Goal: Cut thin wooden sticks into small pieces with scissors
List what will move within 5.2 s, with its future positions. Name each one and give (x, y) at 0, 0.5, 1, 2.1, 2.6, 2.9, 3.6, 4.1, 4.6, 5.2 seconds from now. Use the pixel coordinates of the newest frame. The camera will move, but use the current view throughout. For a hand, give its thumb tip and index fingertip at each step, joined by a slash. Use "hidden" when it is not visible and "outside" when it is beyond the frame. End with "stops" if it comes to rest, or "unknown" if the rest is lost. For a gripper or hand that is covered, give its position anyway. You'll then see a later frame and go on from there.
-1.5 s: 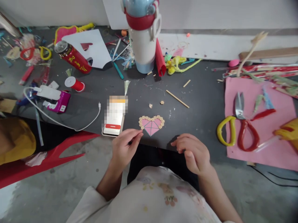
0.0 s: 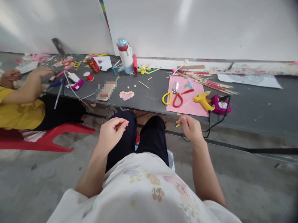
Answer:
left hand: (126, 123)/(127, 124) (125, 106)/(127, 105) (121, 96)/(121, 93) (124, 100)/(121, 94) (124, 99)/(122, 93) (124, 99)/(122, 93) (124, 99)/(123, 94) (125, 99)/(124, 94) (125, 99)/(124, 94) (118, 100)/(123, 97)
right hand: (182, 118)/(179, 124) (167, 104)/(167, 111) (139, 95)/(141, 95) (130, 96)/(130, 89) (130, 97)/(131, 89) (130, 97)/(131, 90) (130, 97)/(131, 90) (131, 97)/(132, 91) (131, 97)/(132, 91) (135, 98)/(131, 96)

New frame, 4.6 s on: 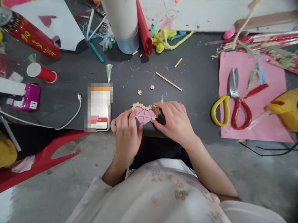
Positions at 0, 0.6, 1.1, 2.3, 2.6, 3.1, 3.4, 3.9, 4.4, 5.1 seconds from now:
thin wooden stick: (169, 82) (169, 82) (169, 82) (169, 82) (169, 82) (177, 84) (214, 116) (216, 148) (212, 146) (207, 163)
left hand: (143, 123)/(137, 111) (131, 130)/(138, 120) (135, 138)/(144, 130) (178, 108)/(179, 104) (176, 83)/(173, 85) (180, 86)/(178, 87) (223, 125)/(215, 120) (217, 167)/(221, 169) (204, 155)/(216, 150) (204, 170)/(211, 169)
right hand: (156, 119)/(154, 106) (164, 122)/(154, 117) (184, 132)/(175, 125) (239, 140)/(229, 134) (242, 138)/(230, 132) (244, 139)/(231, 132) (245, 139)/(227, 133) (240, 155)/(219, 150) (229, 156)/(220, 151) (220, 138)/(208, 133)

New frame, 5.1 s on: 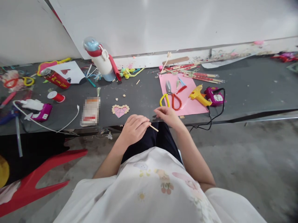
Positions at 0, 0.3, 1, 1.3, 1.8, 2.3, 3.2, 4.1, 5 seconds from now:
scissors with yellow and red handles: (169, 97) (169, 97) (170, 96) (172, 94) (182, 92) (175, 116) (163, 133) (160, 135) (158, 133)
thin wooden stick: (153, 127) (141, 117) (142, 116) (144, 118) (145, 120) (144, 118) (142, 120) (141, 116) (145, 118)
left hand: (147, 127)/(150, 125) (141, 118)/(141, 118) (143, 119)/(142, 119) (144, 122)/(144, 121) (145, 122)/(144, 122) (145, 122)/(144, 123) (142, 122)/(144, 122) (142, 119)/(144, 119) (147, 120)/(148, 123)
right hand: (156, 111)/(154, 113) (167, 101)/(173, 97) (168, 101)/(175, 93) (171, 96)/(177, 92) (176, 95)/(179, 97) (167, 121)/(170, 114) (158, 138)/(159, 131) (155, 139)/(157, 130) (156, 139)/(157, 127)

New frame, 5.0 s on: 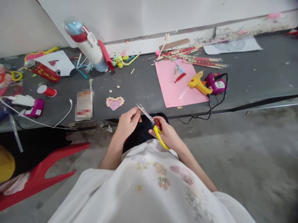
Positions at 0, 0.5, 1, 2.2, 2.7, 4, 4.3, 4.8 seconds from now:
scissors with yellow and red handles: (154, 125) (155, 127) (155, 130) (152, 132) stops
left hand: (141, 112)/(142, 116) (142, 114)/(143, 118) (141, 113)/(143, 117) (140, 116)/(139, 123) (141, 114)/(140, 121) (139, 117)/(138, 123) stops
right hand: (151, 131)/(153, 119) (153, 130)/(155, 121) (156, 138)/(152, 123) (154, 139)/(151, 126) (154, 137)/(150, 126) (150, 143)/(153, 125) (151, 143)/(152, 125) (155, 140)/(152, 126)

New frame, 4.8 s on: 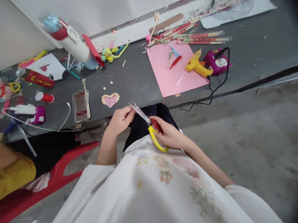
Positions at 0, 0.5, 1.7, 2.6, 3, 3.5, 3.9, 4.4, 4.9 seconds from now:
left hand: (135, 111)/(133, 119) (136, 110)/(136, 112) (135, 111)/(135, 115) (136, 112)/(135, 117) (137, 113)/(135, 118) (136, 112)/(135, 118) (135, 113)/(133, 119) (135, 113)/(133, 120) (132, 112)/(132, 108)

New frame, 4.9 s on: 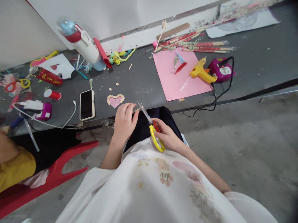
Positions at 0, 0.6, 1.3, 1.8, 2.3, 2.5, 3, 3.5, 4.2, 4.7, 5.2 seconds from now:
scissors with yellow and red handles: (151, 125) (148, 120) (146, 120) (146, 120) (150, 120) (151, 122) (147, 128) (144, 128) stops
thin wooden stick: (137, 110) (132, 104) (129, 105) (129, 106) (132, 105) (131, 111) (132, 113) (128, 115) stops
left hand: (137, 113)/(137, 109) (151, 134)/(153, 118) (153, 137)/(150, 120) (153, 137)/(150, 120) (150, 134)/(147, 116) (135, 121)/(137, 116) (132, 116)/(134, 114) (128, 117)/(131, 117) (127, 117)/(130, 116) (127, 119)/(131, 118) (128, 120)/(127, 118)
right hand: (152, 133)/(150, 121) (147, 127)/(148, 116) (146, 128)/(146, 117) (146, 128)/(145, 118) (150, 126)/(149, 116) (152, 128)/(149, 118) (148, 135)/(145, 122) (145, 134)/(142, 122) stops

